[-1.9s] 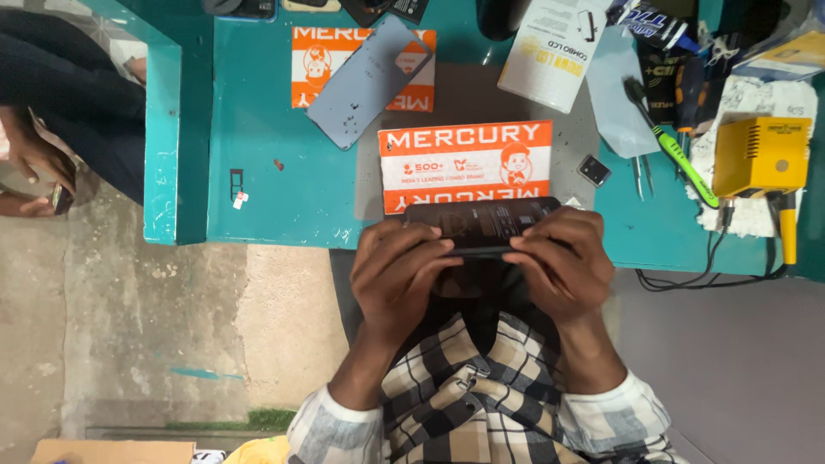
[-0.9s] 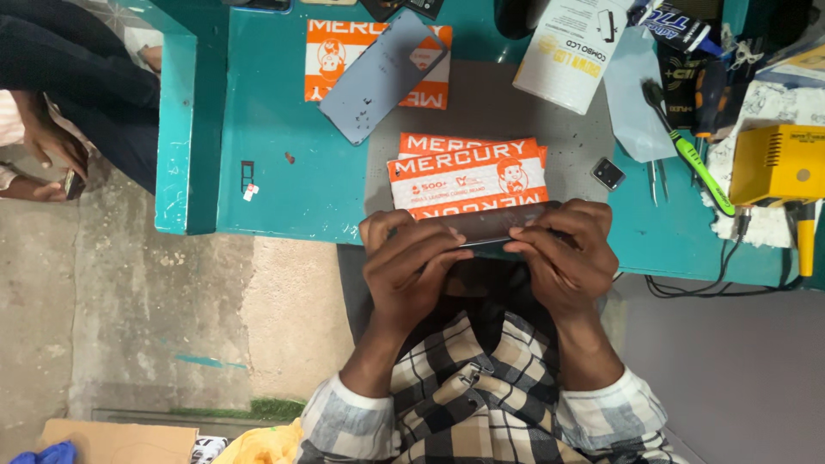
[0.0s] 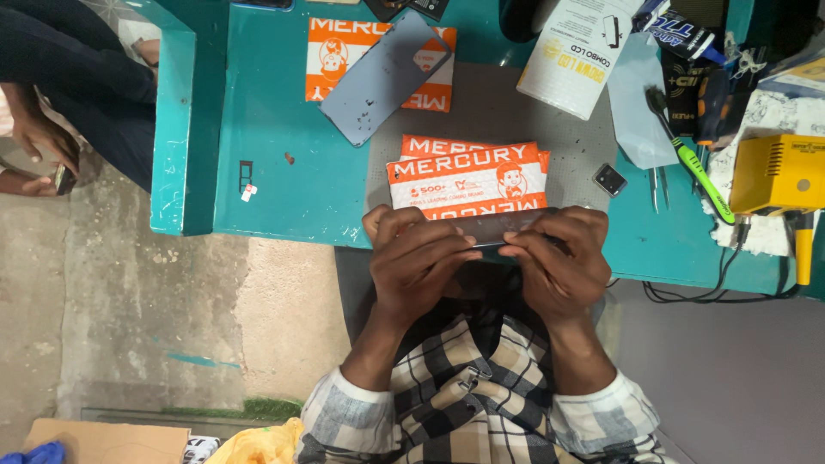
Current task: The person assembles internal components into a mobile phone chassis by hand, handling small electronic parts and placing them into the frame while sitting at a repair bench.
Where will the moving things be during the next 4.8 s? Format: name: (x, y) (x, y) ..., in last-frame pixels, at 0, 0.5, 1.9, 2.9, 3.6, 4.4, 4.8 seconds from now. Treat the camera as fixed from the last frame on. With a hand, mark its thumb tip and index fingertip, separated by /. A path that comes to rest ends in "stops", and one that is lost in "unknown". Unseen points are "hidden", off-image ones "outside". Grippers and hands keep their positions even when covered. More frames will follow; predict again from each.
black mobile phone chassis: (485, 231) (497, 226) (487, 214) (506, 220) (508, 207) (493, 202) (493, 203)
left hand: (480, 255)/(468, 241) (477, 253)/(468, 239) (467, 239)/(464, 226) (442, 225)/(435, 217) (463, 221)/(454, 199) (470, 219)/(464, 202) (469, 220)/(461, 203)
right hand: (491, 249)/(511, 235) (538, 247)/(564, 226) (543, 228)/(552, 224) (566, 222)/(581, 199) (584, 164)/(579, 153) (536, 156)/(552, 134) (539, 152)/(551, 137)

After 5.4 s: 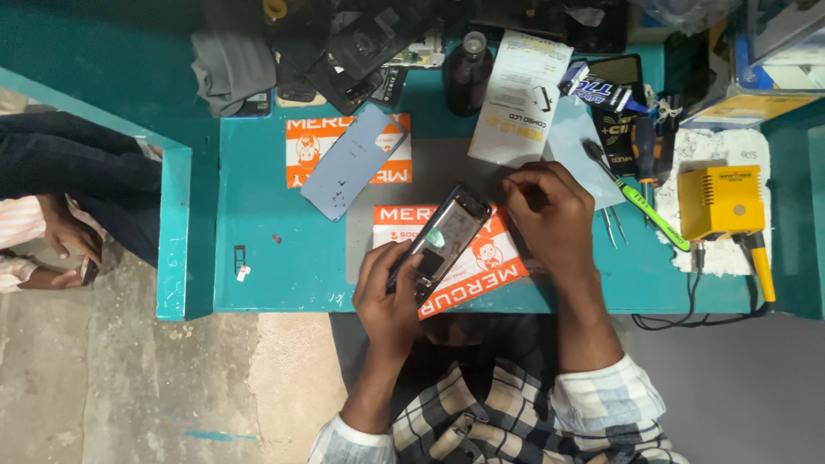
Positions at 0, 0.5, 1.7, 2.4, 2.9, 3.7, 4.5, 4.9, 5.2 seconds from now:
black mobile phone chassis: (438, 247) (432, 241) (484, 391) (470, 422) (467, 428) (459, 427) (462, 428) stops
orange and white MERCURY card: (465, 264) (459, 263) (452, 214) (452, 214) hidden hidden hidden hidden hidden
left hand: (417, 257)/(407, 245) (399, 249)/(395, 239) (443, 413)/(442, 385) (461, 444)/(450, 424) outside/(451, 437) (404, 446)/(409, 425) (452, 454)/(437, 433) stops
right hand: (507, 185)/(514, 179) (478, 266)/(497, 225) (518, 373)/(517, 349) (499, 445)/(499, 409) (506, 451)/(504, 419) (487, 433)/(487, 404) (494, 433)/(497, 418) (498, 426)/(498, 418) (516, 440)/(513, 419)

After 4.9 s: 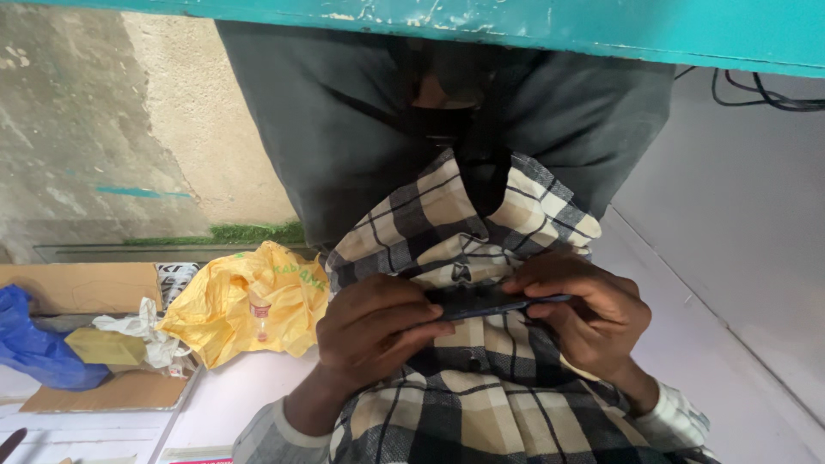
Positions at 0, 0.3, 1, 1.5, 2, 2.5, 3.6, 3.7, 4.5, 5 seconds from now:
left hand: (454, 331)/(432, 309) (452, 337)/(433, 313) (452, 338)/(432, 315) (458, 339)/(439, 320) (462, 340)/(445, 319) (469, 345)/(450, 322) (480, 347)/(460, 326) (479, 347)/(462, 326) (465, 350)/(448, 323) (463, 365)/(444, 323)
right hand: (529, 295)/(533, 285) (560, 322)/(558, 289) (552, 306)/(559, 299) (536, 325)/(552, 303) (527, 303)/(544, 299) (518, 314)/(533, 313) (495, 333)/(508, 324) (497, 329)/(509, 321) (482, 334)/(487, 323) (465, 329)/(483, 318)

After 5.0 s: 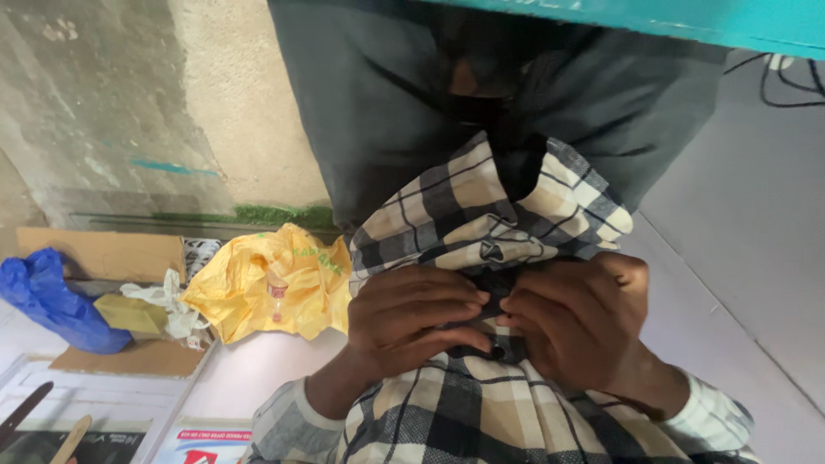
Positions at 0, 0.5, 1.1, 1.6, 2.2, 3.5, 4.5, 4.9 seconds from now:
black mobile phone chassis: (494, 294) (492, 292) (502, 292) (561, 312) (585, 306) (632, 288) (527, 295) (521, 292)
left hand: (490, 349)/(474, 305) (475, 344)/(459, 296) (494, 350)/(477, 310) (533, 367)/(522, 326) (599, 376)/(594, 340) (623, 329)/(635, 269) (464, 264)/(465, 263) (490, 334)/(480, 286)
right hand: (493, 314)/(512, 303) (496, 316)/(515, 300) (498, 317)/(519, 305) (636, 357)/(632, 314) (667, 371)/(656, 332) (701, 317)/(692, 288) (590, 358)/(604, 329) (564, 370)/(587, 342)

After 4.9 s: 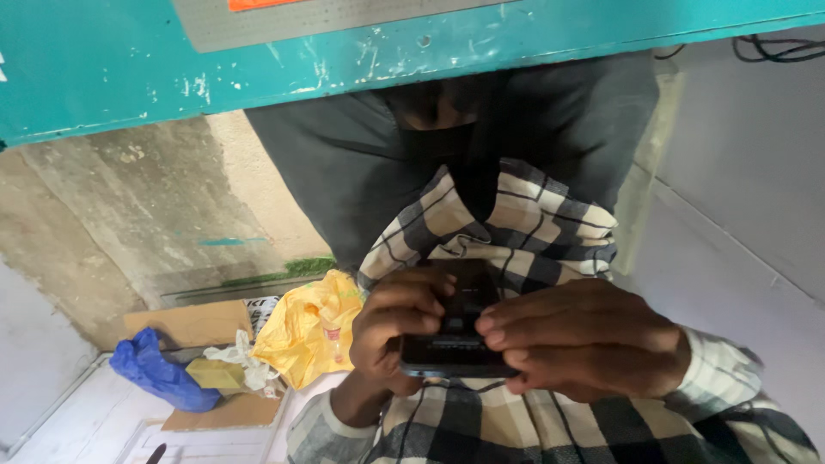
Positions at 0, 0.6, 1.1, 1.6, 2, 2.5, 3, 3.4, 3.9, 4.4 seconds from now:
black mobile phone chassis: (459, 322) (428, 330) (426, 332) (449, 316) (550, 291) (531, 280) (520, 282) (519, 277) (500, 283) (503, 284)
left hand: (438, 365)/(427, 322) (413, 407)/(399, 365) (438, 419)/(414, 379) (475, 410)/(444, 355) (504, 304)/(495, 275) (510, 309)/(498, 285) (499, 318)/(485, 298) (500, 316)/(489, 298) (481, 319)/(462, 297) (489, 322)/(469, 298)
right hand: (510, 389)/(514, 361) (459, 393)/(449, 370) (447, 402)/(440, 370) (489, 353)/(497, 329) (621, 289)/(631, 271) (570, 287)/(578, 273) (571, 290)/(581, 279) (551, 298)/(571, 267) (530, 288)/(548, 279) (533, 301)/(548, 265)

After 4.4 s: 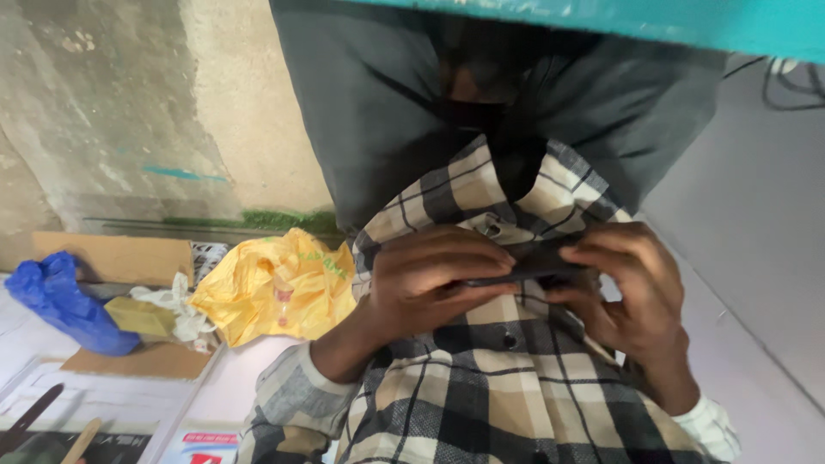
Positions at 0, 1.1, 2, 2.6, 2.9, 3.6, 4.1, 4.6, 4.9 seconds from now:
black mobile phone chassis: (531, 263) (571, 287) (573, 278) (573, 287) (579, 284) (573, 274) (576, 269) stops
left hand: (517, 297)/(505, 269) (577, 364)/(569, 333) (576, 361)/(572, 325) (565, 357)/(552, 326) (570, 359)/(554, 336) (576, 373)/(571, 339) (582, 364)/(580, 335) (571, 352)/(560, 321) (582, 353)/(551, 315)
right hand: (547, 287)/(575, 254) (629, 366)/(625, 326) (616, 348)/(638, 320) (620, 346)/(647, 322) (616, 354)/(648, 334) (590, 348)/(624, 331) (589, 334)/(630, 323) (600, 325)/(642, 309) (607, 327)/(644, 313)

